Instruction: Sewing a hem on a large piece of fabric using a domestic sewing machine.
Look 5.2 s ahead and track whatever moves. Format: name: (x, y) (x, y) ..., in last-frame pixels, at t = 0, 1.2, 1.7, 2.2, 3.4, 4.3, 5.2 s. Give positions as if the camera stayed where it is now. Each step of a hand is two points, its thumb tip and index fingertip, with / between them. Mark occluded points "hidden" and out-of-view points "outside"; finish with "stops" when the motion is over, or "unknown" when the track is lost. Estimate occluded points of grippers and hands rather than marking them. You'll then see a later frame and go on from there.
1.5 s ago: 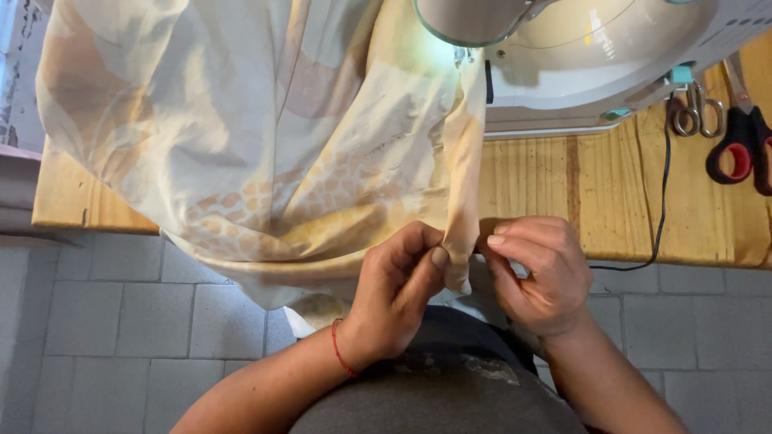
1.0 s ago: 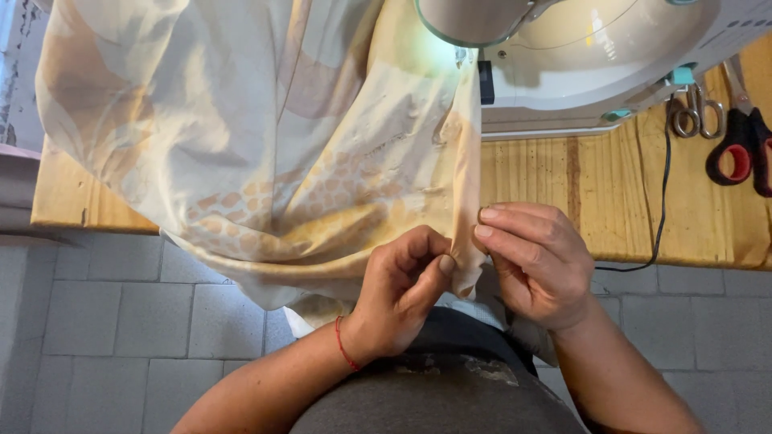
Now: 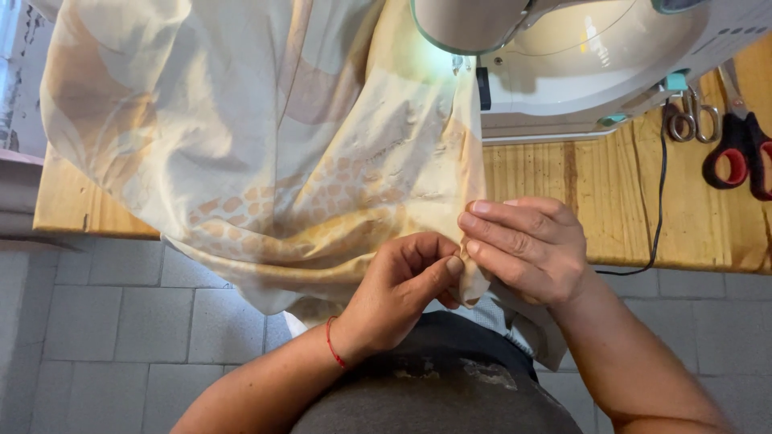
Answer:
large cream and peach patterned fabric: (273, 145) (261, 118) (254, 104) (257, 90) (261, 94) (258, 91) (254, 75)
left hand: (465, 262)/(468, 272) (471, 85)/(469, 102) (467, 131)/(465, 117) (466, 104)/(465, 113) (466, 73)/(463, 93) (444, 136)/(467, 98) (421, 117)/(450, 77)
right hand: (470, 258)/(458, 249) (499, 256)/(500, 244) (491, 253)/(493, 242) (488, 250)/(492, 238) (498, 256)/(495, 236) (491, 244)/(489, 230) (474, 228)/(468, 219)

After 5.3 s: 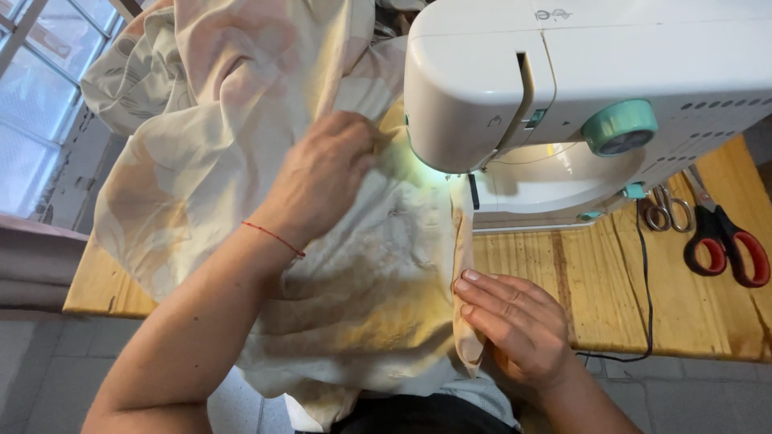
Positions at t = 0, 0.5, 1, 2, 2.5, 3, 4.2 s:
large cream and peach patterned fabric: (268, 187) (295, 192) (270, 199) (281, 198) stops
left hand: (370, 150)/(381, 145) (244, 46)/(243, 44) (400, 200)/(399, 217) (454, 199)/(452, 207) (448, 209)/(474, 210) (458, 210)/(464, 216) (453, 226)/(486, 214)
right hand: (465, 316)/(462, 311) (461, 326)/(452, 318) (470, 324)/(468, 312) (489, 328)/(495, 312) (491, 333)/(504, 310) (501, 330)/(511, 309) (502, 329)/(514, 309)

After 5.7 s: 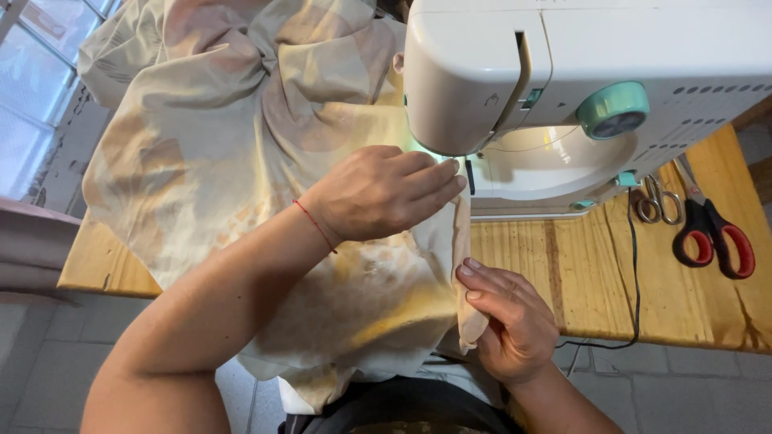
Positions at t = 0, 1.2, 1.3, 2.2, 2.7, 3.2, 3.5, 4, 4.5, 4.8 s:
left hand: (439, 187)/(457, 181) (436, 228)/(451, 187) (435, 227)/(451, 187) (426, 223)/(449, 177) (419, 168)/(443, 172) (442, 164)/(434, 185) (437, 163)/(432, 187) (443, 166)/(442, 181) (450, 165)/(443, 183) (453, 184)/(455, 183)
right hand: (469, 310)/(470, 295) (468, 319)/(471, 299) (469, 318)/(470, 298) (464, 303)/(462, 289) (487, 297)/(480, 280) (485, 288)/(486, 277) (480, 289)/(485, 276) (468, 293)/(477, 281) (479, 291)/(485, 278) (474, 298)/(474, 285)

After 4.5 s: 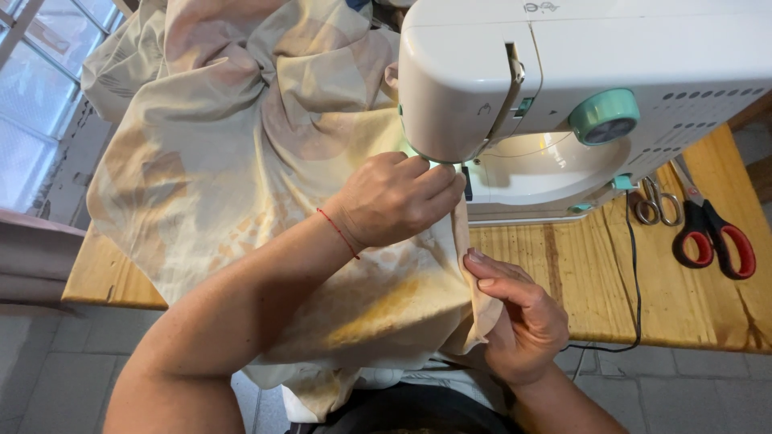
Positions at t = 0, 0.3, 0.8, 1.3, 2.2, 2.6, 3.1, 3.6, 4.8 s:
left hand: (447, 172)/(440, 190) (450, 191)/(452, 190) (439, 227)/(456, 194) (441, 226)/(457, 188) (434, 224)/(455, 178) (431, 223)/(455, 176) (429, 218)/(453, 176) (452, 193)/(463, 187) (441, 209)/(452, 198)
right hand: (478, 297)/(484, 284) (473, 304)/(474, 291) (474, 301)/(469, 293) (476, 294)/(470, 286) (465, 287)/(463, 280) (469, 282)/(464, 274) (475, 276)/(465, 270) (475, 280)/(472, 269) (471, 281)/(467, 273)

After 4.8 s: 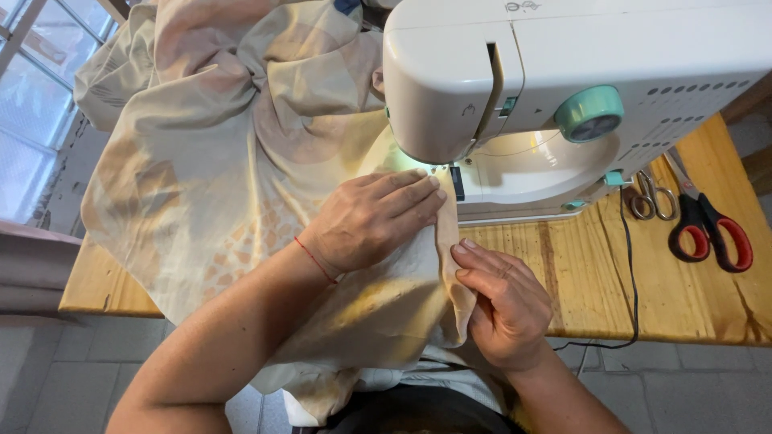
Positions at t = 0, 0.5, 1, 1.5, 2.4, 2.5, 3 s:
left hand: (432, 211)/(442, 199) (441, 215)/(453, 205) (445, 221)/(449, 215) (442, 210)/(448, 210) (438, 203)/(448, 202) (440, 201)/(445, 200) (450, 225)/(451, 219)
right hand: (463, 282)/(459, 274) (472, 268)/(461, 270) (471, 274)/(456, 277) (460, 280)/(461, 276) (459, 275)/(460, 272) (465, 272)/(460, 272) (488, 281)/(480, 258)

